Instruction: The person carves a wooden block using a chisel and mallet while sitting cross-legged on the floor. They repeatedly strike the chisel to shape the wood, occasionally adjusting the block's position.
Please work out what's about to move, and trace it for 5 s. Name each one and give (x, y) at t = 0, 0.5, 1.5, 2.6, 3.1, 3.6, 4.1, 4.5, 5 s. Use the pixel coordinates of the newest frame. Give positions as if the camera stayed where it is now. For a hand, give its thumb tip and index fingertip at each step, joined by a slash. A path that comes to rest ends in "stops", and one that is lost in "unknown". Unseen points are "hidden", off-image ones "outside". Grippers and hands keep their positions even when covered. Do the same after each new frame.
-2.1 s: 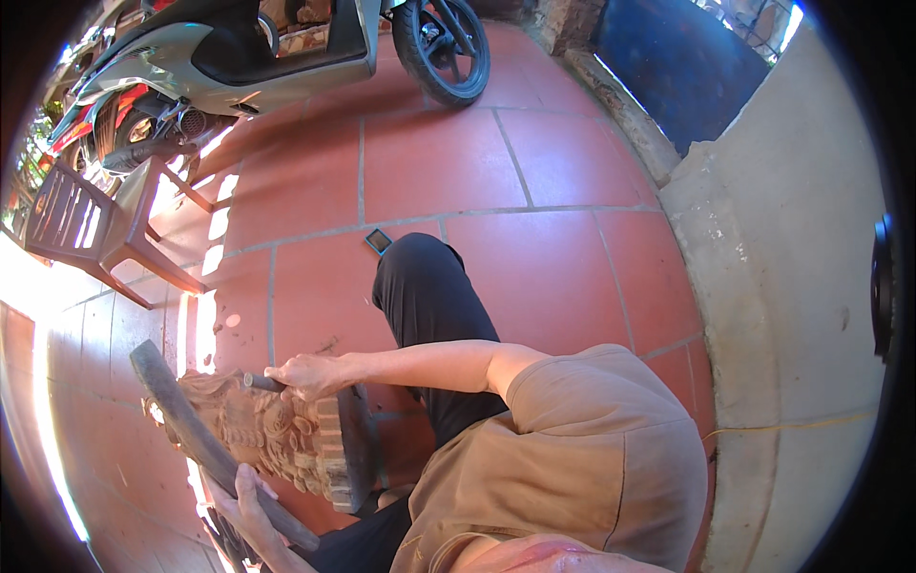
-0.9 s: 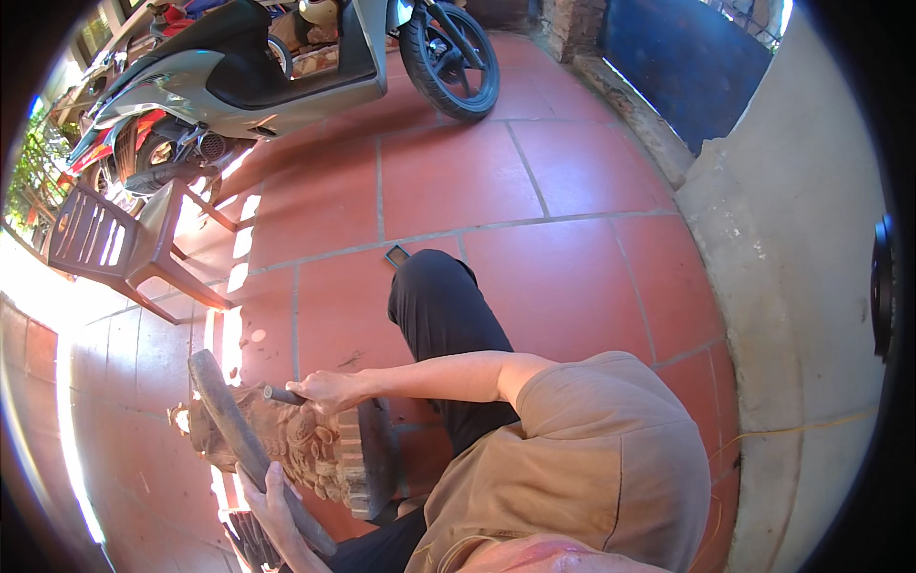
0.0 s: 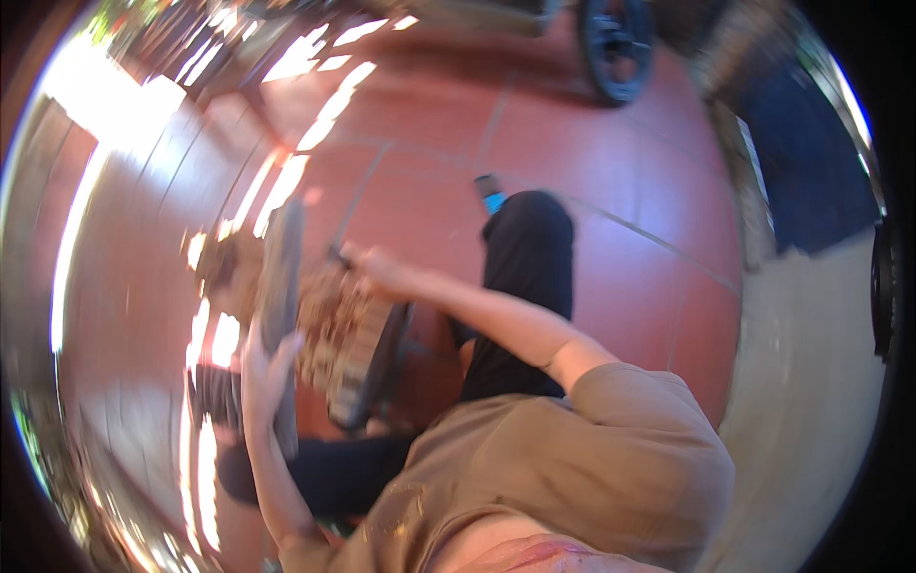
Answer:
wood-handled chisel: (348, 261) (361, 232) (345, 270) (345, 278) (351, 278) (350, 269) (348, 281) (355, 276) (376, 273)
left hand: (294, 340)/(280, 317) (294, 333)/(272, 325) (302, 334)/(268, 310) (306, 333)/(276, 318) (313, 336)/(277, 312) (306, 335)/(270, 315) (317, 344)/(286, 327) (322, 346)/(284, 325) (300, 342)/(262, 322)
right hand: (343, 279)/(342, 266) (351, 244)/(349, 241) (345, 288)/(341, 276) (344, 292)/(340, 281) (347, 290)/(343, 278) (346, 286)/(343, 274) (346, 299)/(340, 283) (354, 298)/(346, 283) (369, 292)/(363, 279)

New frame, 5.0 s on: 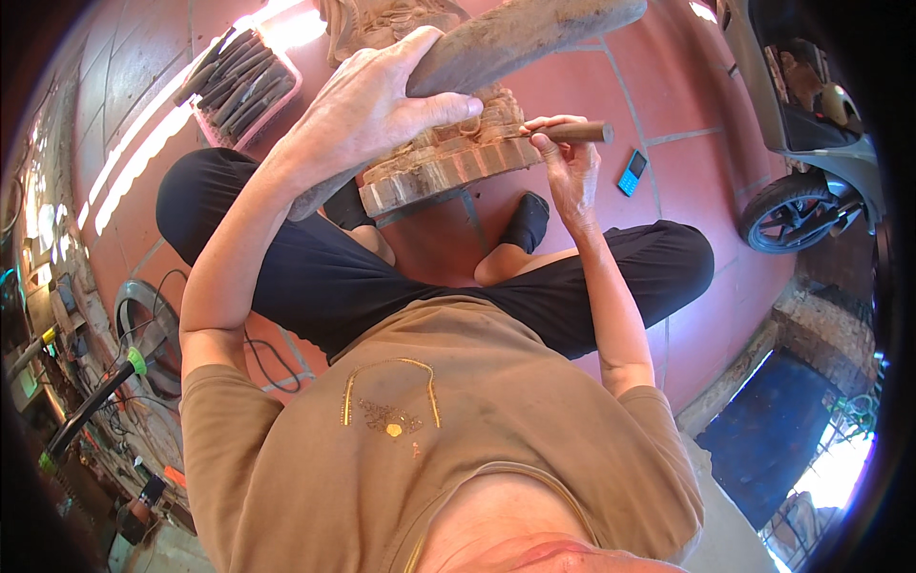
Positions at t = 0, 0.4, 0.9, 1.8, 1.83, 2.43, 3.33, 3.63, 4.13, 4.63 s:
flat wooden mallet: (447, 69) (440, 51) (470, 63) (458, 67) (458, 60) (480, 58) (514, 88) (493, 65) (504, 62) (501, 66)
wood-handled chisel: (558, 133) (527, 114) (526, 109) (521, 117) (519, 116) (515, 115) (496, 119) (487, 121) (501, 122) (495, 122)
left hand: (475, 110)/(436, 46) (486, 102)/(456, 33) (499, 119)/(476, 41) (480, 114)/(452, 43) (482, 111)/(454, 42) (492, 124)/(455, 65) (514, 133)/(508, 71) (497, 110)/(489, 67) (492, 118)/(490, 72) (491, 121)/(488, 75)
right hand: (531, 137)/(543, 123) (510, 126)/(515, 110) (503, 121)/(515, 105) (500, 130)/(510, 113) (499, 130)/(508, 113) (494, 129)/(507, 112) (493, 141)/(491, 119) (641, 147)/(653, 123) (626, 216)/(637, 213) (610, 198)/(625, 186)

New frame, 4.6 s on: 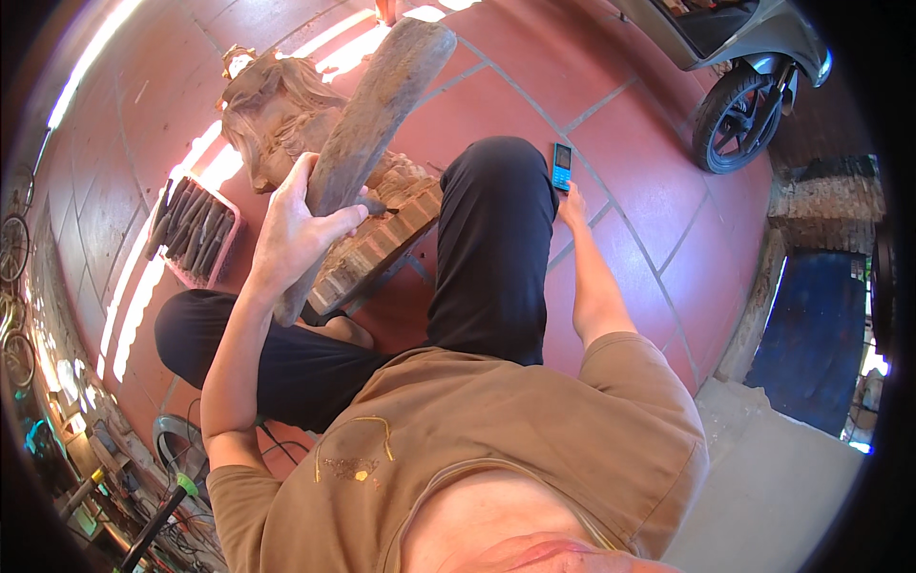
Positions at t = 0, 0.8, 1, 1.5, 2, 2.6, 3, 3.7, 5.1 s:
flat wooden mallet: (351, 158) (352, 154) (350, 152) (347, 151) (346, 148) (343, 157) (332, 169) (341, 174) (269, 193)
wood-handled chisel: (366, 206) (370, 204) (370, 203) (373, 204) (373, 203) (368, 206) (366, 206) (374, 204) (375, 179)
left hand: (360, 209)/(347, 169) (361, 210)/(346, 169) (360, 210)/(345, 170) (358, 210)/(342, 174) (358, 210)/(341, 174) (358, 213)/(340, 176) (358, 198)/(340, 169) (371, 196)/(355, 168) (304, 214)/(285, 185)
right hand: (558, 198)/(568, 180) (569, 194)/(565, 175) (568, 192)/(567, 174) (545, 178)/(572, 177) (549, 186)/(573, 182) (543, 187)/(569, 181) (562, 132)/(570, 127) (368, 220)/(367, 201) (369, 200)/(371, 191)

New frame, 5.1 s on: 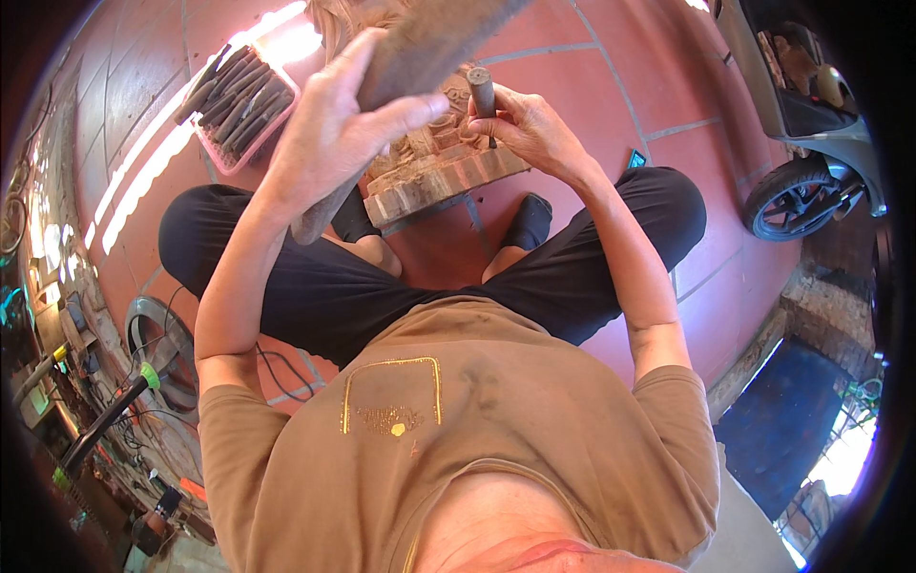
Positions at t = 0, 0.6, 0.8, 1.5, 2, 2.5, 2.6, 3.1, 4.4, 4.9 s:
flat wooden mallet: (396, 69) (390, 87) (390, 85) (381, 80) (391, 92) (382, 84) (406, 95) (417, 111) (409, 95) (408, 93)
wood-handled chisel: (485, 106) (518, 86) (496, 99) (477, 108) (508, 89) (480, 106) (479, 109) (486, 117) (525, 103) (524, 100)
left hand: (439, 107)/(413, 69) (427, 116)/(392, 81) (429, 113)/(395, 75) (427, 104)/(398, 74) (427, 117)/(390, 89) (434, 106)/(401, 82) (432, 121)/(406, 88) (433, 136)/(406, 91) (441, 130)/(397, 69) (440, 126)/(397, 70)
right hand: (472, 124)/(475, 116) (497, 97)/(500, 88) (482, 113)/(482, 102) (464, 129)/(468, 113) (491, 106)/(494, 96) (469, 122)/(469, 112) (469, 123)/(469, 113) (470, 126)/(475, 115) (506, 97)/(520, 94) (504, 98)/(517, 95)

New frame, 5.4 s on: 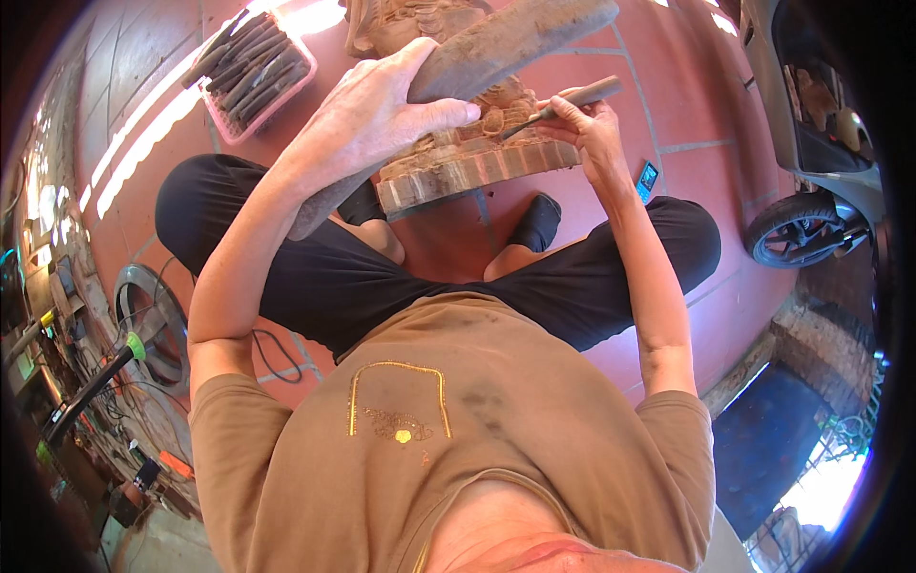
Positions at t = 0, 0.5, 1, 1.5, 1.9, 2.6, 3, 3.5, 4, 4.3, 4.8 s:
flat wooden mallet: (441, 79) (448, 80) (434, 73) (446, 74) (426, 70) (443, 69) (439, 65) (522, 21) (546, 26) (515, 79) (507, 55)
wood-handled chisel: (561, 106) (556, 112) (557, 110) (552, 115) (560, 106) (554, 111) (556, 104) (552, 108) (545, 106) (529, 119) (544, 108)
left hand: (475, 117)/(430, 51) (481, 118)/(443, 55) (469, 99)/(441, 60) (484, 100)/(444, 58) (463, 95)/(434, 57) (476, 97)/(442, 51) (476, 98)/(438, 41) (551, 74)/outside (582, 72)/(574, 4) (530, 111)/(523, 54) (529, 87)/(510, 31)
right hand: (550, 98)/(553, 95) (538, 104)/(545, 105) (540, 104)/(549, 102) (541, 105)/(544, 108) (546, 97)/(552, 98) (534, 107)/(544, 102) (533, 102)/(546, 98) (525, 106)/(537, 104) (518, 107)/(527, 107) (524, 103)/(532, 102) (513, 110)/(524, 110)

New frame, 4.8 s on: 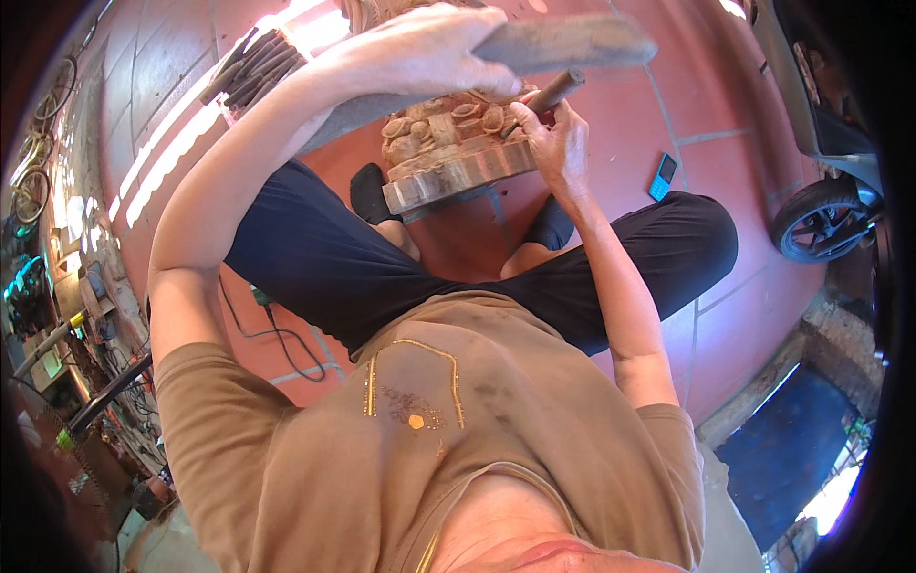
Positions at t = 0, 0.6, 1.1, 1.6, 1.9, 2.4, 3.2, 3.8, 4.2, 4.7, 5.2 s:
flat wooden mallet: (487, 52) (500, 4) (466, 17) (459, 21) (456, 20) (474, 18) (484, 56) (467, 24) (402, 31) (386, 65) (396, 150)
wood-handled chisel: (542, 102) (538, 99) (553, 99) (553, 106) (565, 99) (544, 93) (544, 100) (536, 111) (540, 98) (497, 96) (494, 103)
left hand: (509, 80)/(490, 27) (541, 45)/outside (484, 50)/(448, 2) (486, 50)/(447, 14) (486, 48)/(445, 12) (524, 41)/outside (490, 92)/(467, 47) (499, 53)/(461, 9) (470, 32)/outside (441, 85)/(405, 48) (416, 156)/(410, 152)
right hand: (511, 106)/(523, 105) (512, 105)/(521, 104) (526, 98)/(529, 97) (537, 94)/(541, 101) (547, 89)/(551, 93) (518, 99)/(531, 98) (519, 103)/(531, 99) (516, 112)/(524, 107) (513, 107)/(524, 99) (473, 115)/(496, 100) (485, 124)/(495, 106)

